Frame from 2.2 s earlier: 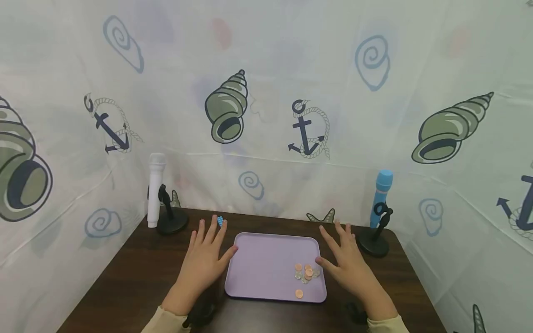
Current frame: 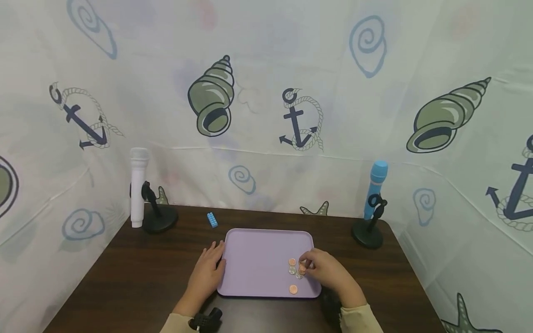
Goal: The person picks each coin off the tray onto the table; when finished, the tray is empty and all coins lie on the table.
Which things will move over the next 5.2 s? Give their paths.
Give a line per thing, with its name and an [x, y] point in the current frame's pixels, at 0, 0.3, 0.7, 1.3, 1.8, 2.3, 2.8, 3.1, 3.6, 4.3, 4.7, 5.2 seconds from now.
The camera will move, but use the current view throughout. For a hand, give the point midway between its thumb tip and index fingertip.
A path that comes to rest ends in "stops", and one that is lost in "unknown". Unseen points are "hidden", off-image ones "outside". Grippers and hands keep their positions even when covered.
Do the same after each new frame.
copper coin: [301, 269] [301, 269] [308, 260] [317, 248] [326, 250] stops
silver coin: [309, 267] [309, 267] [309, 267] [309, 267] [309, 267] [309, 267] [309, 267] [309, 267] [308, 267] [322, 253] [344, 248] [336, 253]
right hand: [296, 267] [293, 269] [293, 265] [312, 244] [322, 248] [320, 249] [310, 250] [304, 260] [302, 269] [317, 252] [337, 247] [331, 252]

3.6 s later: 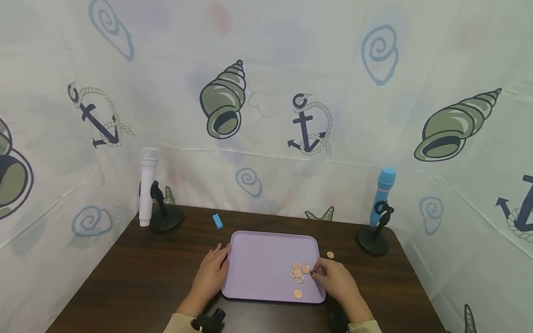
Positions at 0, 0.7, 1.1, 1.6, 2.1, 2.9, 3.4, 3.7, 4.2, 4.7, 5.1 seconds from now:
silver coin: [312, 272] [327, 259] [349, 254] [341, 259] [339, 256] stops
copper coin: [297, 273] [297, 273] [297, 273] [297, 273] [297, 273] [297, 273] [297, 273] [297, 273] [298, 276] [310, 269] [320, 258]
right hand: [306, 274] [322, 257] [343, 253] [336, 258] [333, 257] [340, 248] [299, 261] [291, 273] [292, 278] [303, 268] [312, 260]

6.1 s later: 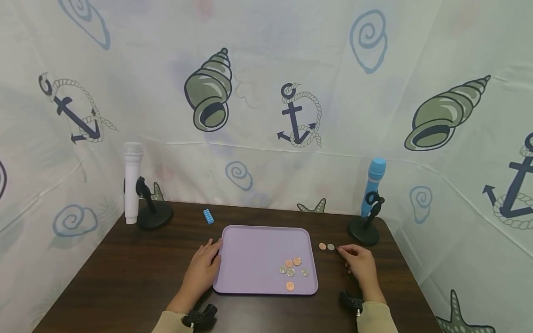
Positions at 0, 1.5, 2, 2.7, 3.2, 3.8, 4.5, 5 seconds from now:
silver coin: [304, 272] [304, 272] [304, 271] [326, 250] [349, 247] [346, 251] stops
right hand: [332, 249] [298, 268] [297, 271] [319, 252] [343, 246] [342, 249] stops

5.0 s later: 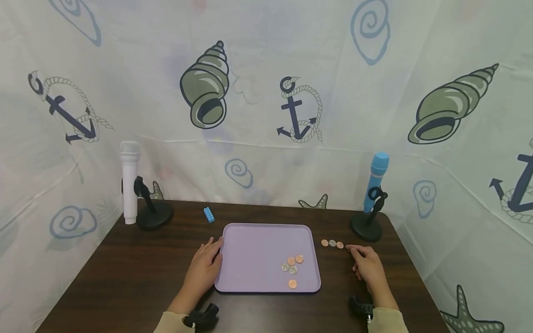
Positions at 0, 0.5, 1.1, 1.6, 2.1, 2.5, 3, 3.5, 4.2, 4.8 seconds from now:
copper coin: [299, 258] [299, 258] [299, 258] [299, 259] [298, 258] [300, 254] [321, 246] [356, 246] stops
right hand: [343, 247] [343, 244] [310, 243] [293, 255] [292, 259] [292, 256] [315, 245] [350, 243] [353, 249] [351, 248]

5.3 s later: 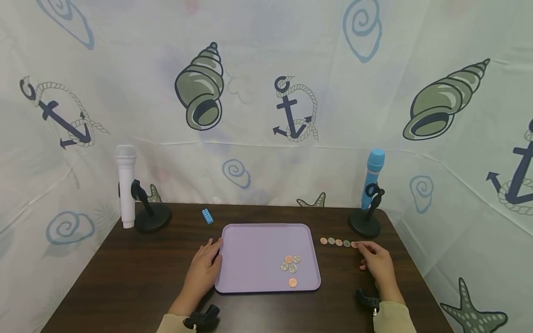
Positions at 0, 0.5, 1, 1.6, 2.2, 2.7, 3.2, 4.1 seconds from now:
silver coin: [296, 259] [296, 259] [296, 259] [296, 259] [307, 248] [321, 247] stops
right hand: [350, 244] [333, 238] [290, 253] [289, 260] [300, 249] [314, 246] [320, 245] [317, 249]

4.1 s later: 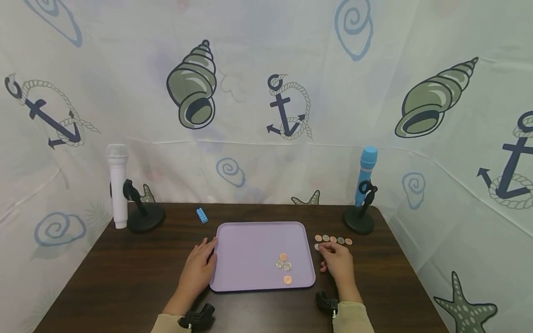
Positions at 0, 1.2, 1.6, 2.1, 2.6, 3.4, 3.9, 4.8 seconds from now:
copper coin: [283, 256] [283, 256] [283, 256] [282, 258] [286, 252] [295, 240] [327, 241] [326, 246]
right hand: [312, 247] [287, 243] [276, 252] [275, 256] [280, 253] [289, 240] [321, 242] [320, 245]

